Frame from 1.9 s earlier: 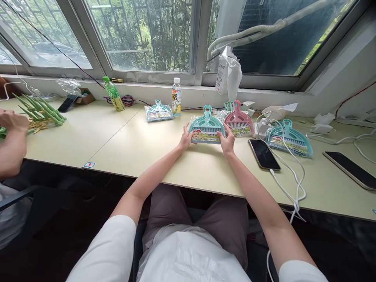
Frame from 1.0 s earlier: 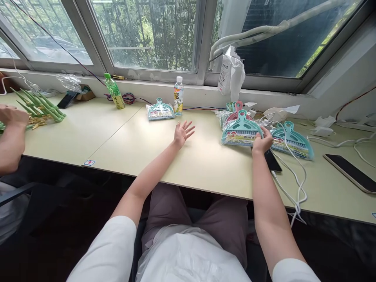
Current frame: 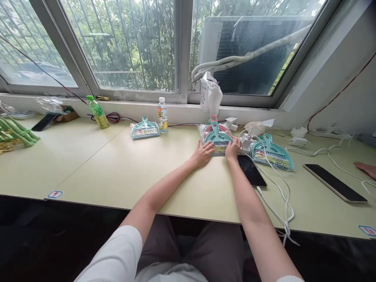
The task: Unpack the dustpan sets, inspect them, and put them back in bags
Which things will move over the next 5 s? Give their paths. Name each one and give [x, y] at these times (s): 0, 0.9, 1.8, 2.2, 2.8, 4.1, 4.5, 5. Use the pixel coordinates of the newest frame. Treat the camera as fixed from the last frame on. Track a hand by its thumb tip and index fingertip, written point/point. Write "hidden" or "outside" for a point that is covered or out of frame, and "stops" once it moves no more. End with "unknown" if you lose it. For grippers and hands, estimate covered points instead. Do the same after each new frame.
bagged teal dustpan set: [217, 141] [222, 135] [214, 145] stops
teal dustpan: [145, 129] [145, 129] [146, 130] [160, 149] [173, 156] [179, 146] [182, 149] [182, 148]
small teal brush: [145, 128] [145, 128] [146, 129] [160, 148] [172, 155] [179, 145] [181, 149] [182, 148]
colorful paper label: [146, 132] [146, 132] [149, 134] [165, 152] [175, 161] [182, 155] [190, 157] [191, 156]
clear plastic bag: [145, 130] [145, 130] [146, 131] [161, 150] [173, 158] [178, 149] [182, 148] [180, 139]
left hand: [211, 156]/[217, 150] [211, 149]/[219, 141] [148, 142]/[150, 138] [154, 159]/[160, 155] [170, 156]/[162, 147] [167, 148]/[162, 140] [172, 154]/[175, 149] [162, 141]/[167, 141]
right hand: [232, 142]/[232, 136] [218, 151]/[219, 142] [219, 152]/[220, 144] [218, 154]/[219, 144] [191, 163]/[182, 155] [186, 159]/[186, 163] [192, 154]/[195, 151] [191, 154]/[196, 151]

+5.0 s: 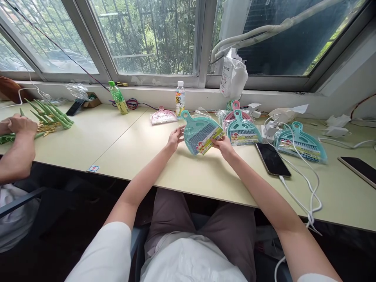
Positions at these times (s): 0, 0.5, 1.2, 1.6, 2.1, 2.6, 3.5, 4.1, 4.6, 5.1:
teal dustpan: [201, 133] [210, 135] [193, 139] [195, 138] [191, 136] [202, 152] [202, 154] [193, 151] [186, 149] [186, 148]
small teal brush: [200, 133] [210, 134] [192, 140] [194, 138] [191, 137] [202, 153] [202, 155] [211, 155] [218, 155] [219, 159]
colorful paper label: [210, 141] [222, 135] [214, 149] [213, 148] [212, 146] hidden hidden hidden [207, 147] [207, 147]
clear plastic bag: [199, 124] [164, 123] stops
left hand: [180, 126]/[185, 126] [157, 124]/[159, 126] [182, 130]/[184, 130] [183, 129]/[186, 129] [178, 127]/[181, 128] [198, 138]/[202, 140] [197, 139]/[201, 143] unknown
right hand: [209, 139]/[214, 136] [220, 134]/[226, 134] [213, 145]/[214, 134] [220, 143]/[212, 132] [223, 138]/[226, 129] [202, 142]/[204, 143] [201, 143]/[206, 148] unknown

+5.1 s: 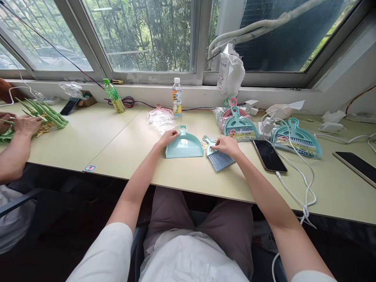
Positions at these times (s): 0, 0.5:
teal dustpan: [184, 146] [207, 154]
small teal brush: [217, 156] [208, 156]
left hand: [180, 135]/[179, 137] [194, 142]/[187, 151]
right hand: [213, 147]/[217, 147] [205, 146]/[208, 147]

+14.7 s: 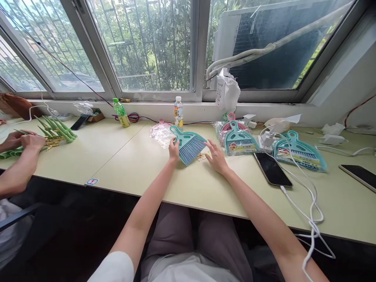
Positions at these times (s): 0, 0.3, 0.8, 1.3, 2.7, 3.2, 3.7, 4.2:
teal dustpan: [190, 146] [190, 140] [194, 145] [197, 149] [198, 146] [201, 147] stops
small teal brush: [190, 146] [190, 141] [194, 146] [198, 149] [197, 146] [200, 146] stops
colorful paper label: [202, 157] [204, 156] [204, 155] [220, 141] [205, 148] [205, 148] [207, 148] [209, 147]
clear plastic bag: [162, 136] [162, 136] [162, 136] [162, 136] [162, 136] [164, 134] [170, 144] [170, 142]
left hand: [180, 140]/[179, 138] [186, 143]/[183, 140] [192, 149]/[188, 143] [196, 152]/[194, 145] [198, 153]/[197, 144] [177, 145]/[178, 140] [173, 149]/[178, 151] [175, 144]/[173, 137]
right hand: [206, 153]/[204, 142] [205, 157]/[202, 153] [204, 158]/[200, 154] [228, 141]/[227, 134] [203, 152]/[203, 150] [205, 151]/[206, 150] stops

